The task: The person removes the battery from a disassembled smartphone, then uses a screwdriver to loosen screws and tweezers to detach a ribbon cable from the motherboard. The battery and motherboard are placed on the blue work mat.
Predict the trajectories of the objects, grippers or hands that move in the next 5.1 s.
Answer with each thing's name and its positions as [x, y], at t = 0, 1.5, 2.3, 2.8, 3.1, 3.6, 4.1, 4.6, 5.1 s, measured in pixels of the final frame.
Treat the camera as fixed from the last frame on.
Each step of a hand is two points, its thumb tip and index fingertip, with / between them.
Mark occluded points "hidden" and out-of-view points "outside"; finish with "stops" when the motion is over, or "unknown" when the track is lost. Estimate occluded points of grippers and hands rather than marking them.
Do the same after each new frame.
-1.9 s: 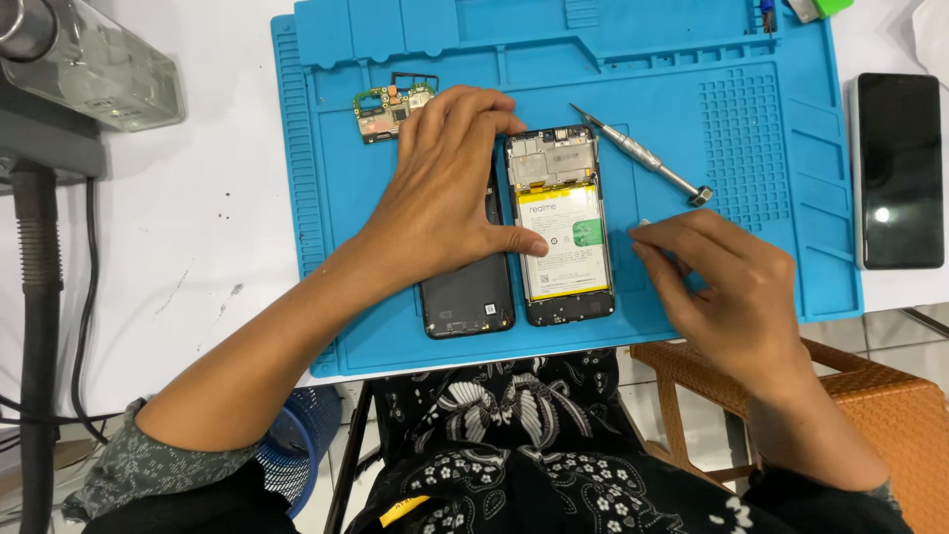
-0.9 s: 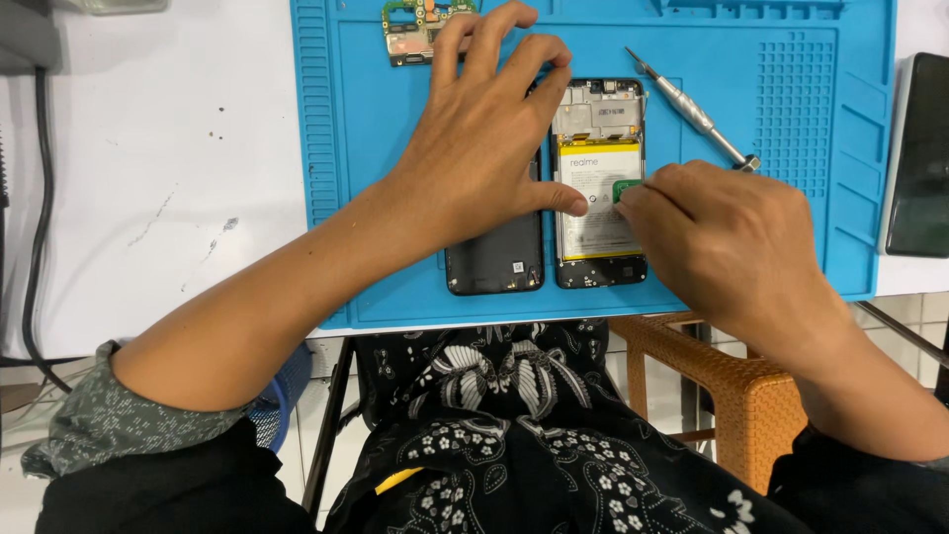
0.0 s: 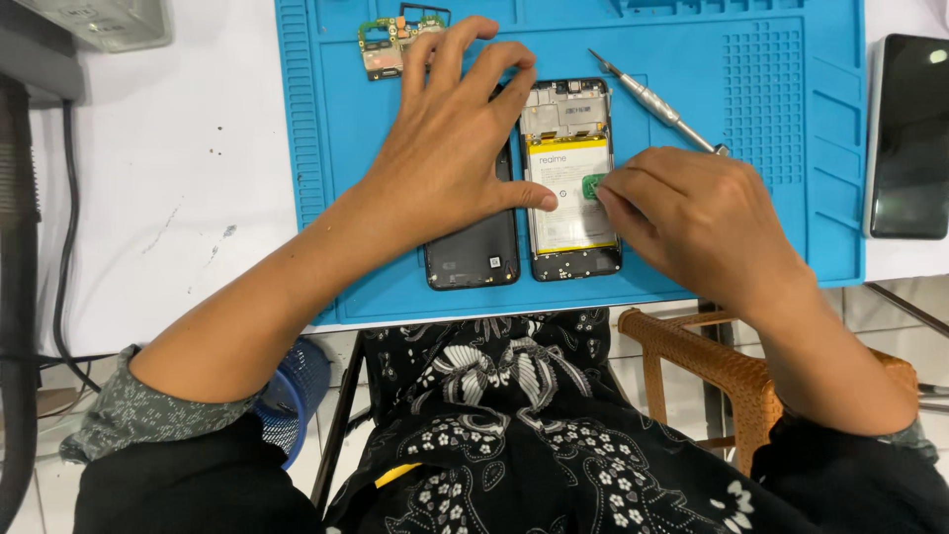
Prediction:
white and yellow phone battery: [571, 196] [585, 228] stops
left hand: [557, 213]/[526, 74] [626, 140]/[613, 162] [630, 153]/[611, 173] [598, 174]/[636, 176] [617, 152]/[616, 179] [640, 152]/[613, 185] [641, 153]/[622, 181] [646, 152]/[624, 180] [639, 148]/[618, 178]
right hand: [604, 188]/[617, 192] [587, 285]/[618, 186] [584, 284]/[627, 210] [600, 288]/[623, 186] [594, 287]/[630, 193] [597, 288]/[632, 192] [595, 290]/[632, 198] [596, 291]/[628, 193] [596, 289]/[630, 163]

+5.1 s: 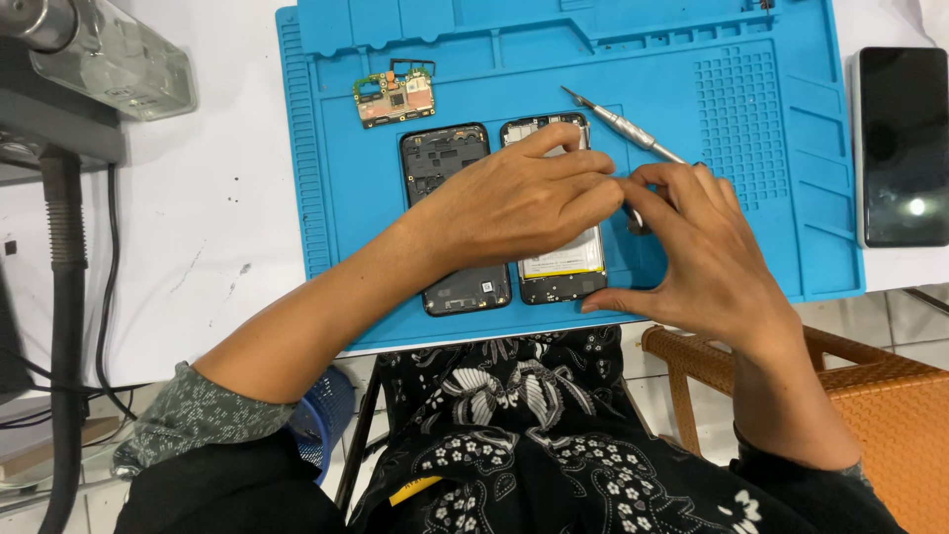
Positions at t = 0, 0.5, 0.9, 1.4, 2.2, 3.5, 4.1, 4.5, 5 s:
white and yellow phone battery: [565, 254] [534, 246] [488, 229] [482, 228] [469, 245] [313, 164] [304, 159] stops
opened smartphone chassis: [555, 209] [555, 209] [555, 209] [555, 209] [555, 209] [555, 209] [555, 209] [553, 209] [537, 193]
left hand: [602, 178]/[586, 207] [538, 172]/[534, 209] [463, 231]/[485, 232] [472, 228]/[472, 212] [511, 278]/[441, 167] [334, 149]/[275, 95] [499, 153]/[508, 111] [507, 140]/[520, 99] [518, 102]/[512, 114]
right hand: [582, 311]/[606, 189] [583, 313]/[593, 219] [586, 311]/[591, 217] [585, 311]/[586, 209] [488, 295]/[516, 197] [632, 220]/[648, 163] [560, 312]/[581, 212] [556, 307]/[580, 207] [552, 301]/[584, 176]

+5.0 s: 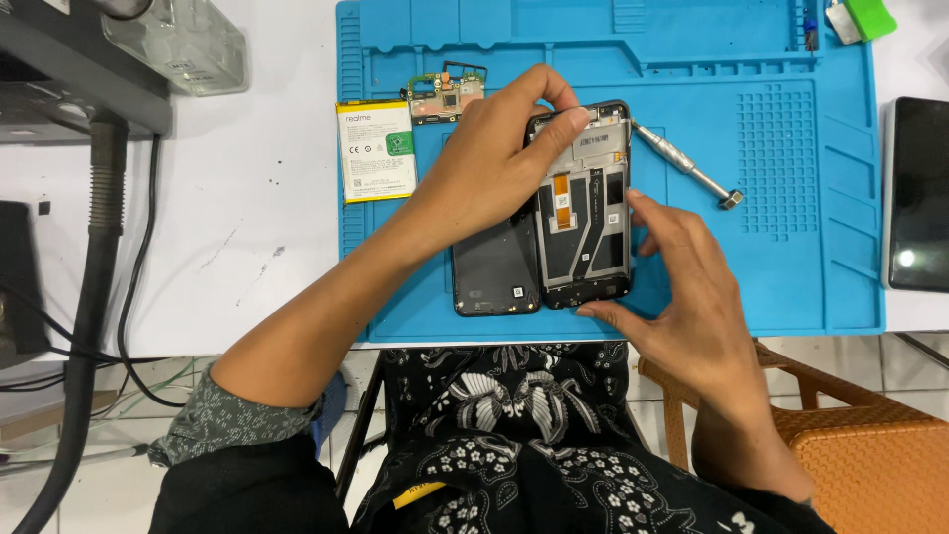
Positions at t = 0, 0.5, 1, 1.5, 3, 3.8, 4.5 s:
opened smartphone chassis: [583, 205] [597, 156] [651, 257] [615, 267] [596, 267] stops
silver precision screwdriver: [678, 157] [678, 157] [678, 157] [678, 157] [671, 153] [721, 160] [715, 164]
left hand: [583, 114]/[570, 125] [516, 96]/[540, 77] [571, 195]/[596, 187] [578, 225]/[580, 165] [571, 211]/[570, 175] [571, 228]/[569, 170] [571, 227]/[568, 170]
right hand: [583, 312]/[630, 192] [669, 227]/[723, 135] [666, 156]/[639, 147] [591, 225]/[587, 167] [699, 180]/[715, 170] [730, 145]/[749, 159] [718, 151]/[739, 162]

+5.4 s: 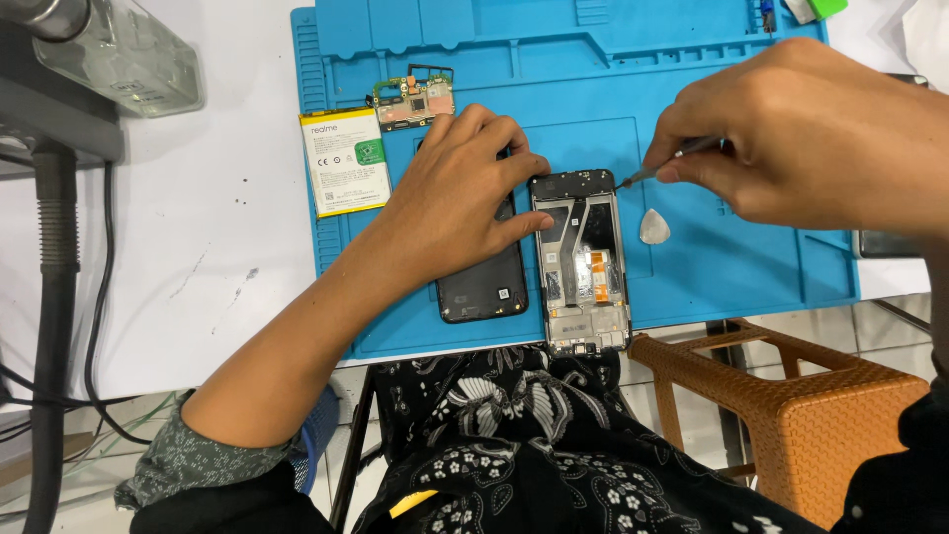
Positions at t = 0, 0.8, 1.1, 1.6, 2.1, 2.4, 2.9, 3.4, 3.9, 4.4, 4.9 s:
silver precision screwdriver: [685, 150] [686, 147] [691, 148] [691, 152] [692, 158] [694, 159] [692, 158] [694, 157] [696, 157] [705, 137] [695, 138]
left hand: [552, 226]/[544, 167] [464, 110]/[457, 89] [467, 112]/[459, 88] [468, 114]/[461, 92] [470, 117]/[462, 92] [472, 118]/[465, 93] [472, 120]/[465, 92] [472, 119]/[465, 94] [473, 119]/[466, 94] [525, 200]/[526, 176] [510, 213]/[465, 235]
right hand: [673, 169]/[661, 169] [695, 160]/[667, 157] [695, 160]/[662, 159] [685, 160]/[677, 157] [695, 178]/[671, 149] [686, 196]/[666, 154] [698, 167]/[676, 162] [707, 172]/[671, 159] [686, 175]/[684, 151] [688, 149]/[676, 137] [671, 147]/[674, 146]

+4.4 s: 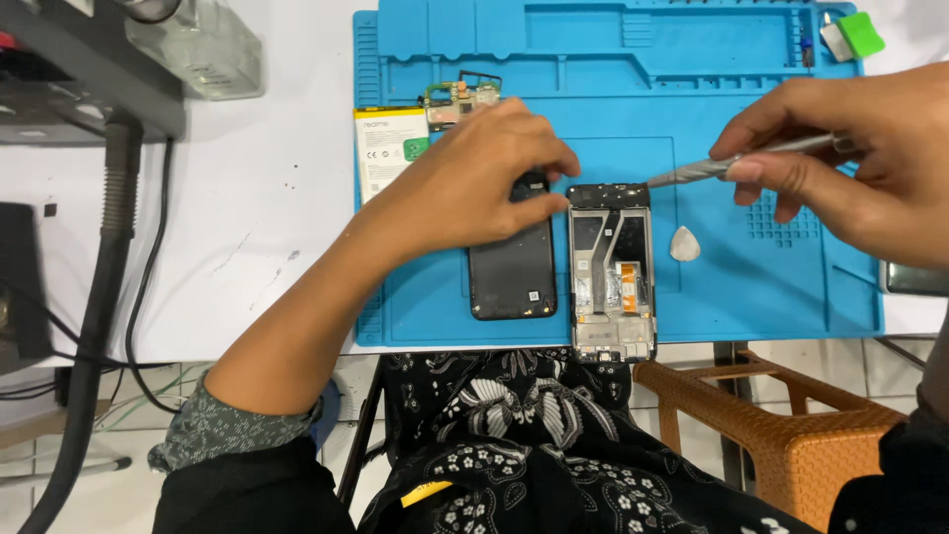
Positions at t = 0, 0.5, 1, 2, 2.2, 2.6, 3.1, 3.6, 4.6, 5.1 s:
silver precision screwdriver: [749, 159] [736, 159] [731, 169] [720, 171] [718, 171] [719, 171] [720, 170] [722, 172] stops
left hand: [568, 205]/[570, 183] [552, 217]/[505, 234] [550, 195]/[576, 186] [559, 204]/[581, 181] stops
right hand: [734, 168]/[721, 156] [715, 165]/[717, 165] [732, 169]/[734, 167] [701, 183]/[689, 185] [685, 187]/[692, 175] [712, 190]/[686, 183] [722, 188]/[695, 179] [717, 192]/[684, 184] [711, 185]/[702, 175] [723, 191]/[687, 188]

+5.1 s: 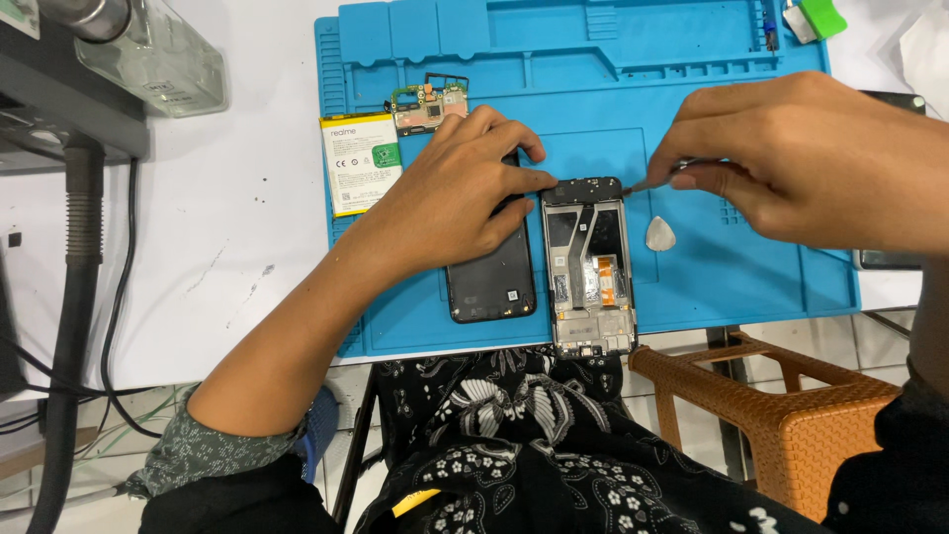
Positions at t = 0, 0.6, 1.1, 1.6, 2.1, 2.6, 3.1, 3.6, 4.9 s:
silver precision screwdriver: [692, 168] [694, 168] [701, 166] [710, 164] [710, 153] [703, 145] [695, 149] [683, 142] [689, 148]
left hand: [530, 203]/[553, 180] [530, 203]/[552, 181] [530, 204]/[552, 181] [537, 204]/[548, 178] [538, 216]/[518, 231] [520, 207]/[537, 211] [531, 211]/[555, 196] stops
right hand: [690, 181]/[655, 180] [693, 169]/[664, 169] [696, 189]/[668, 158] [704, 176]/[684, 162] [688, 162]/[672, 148] [699, 157]/[690, 147] [674, 157]/[688, 143] [668, 156]/[660, 157] [679, 152]/[664, 157]

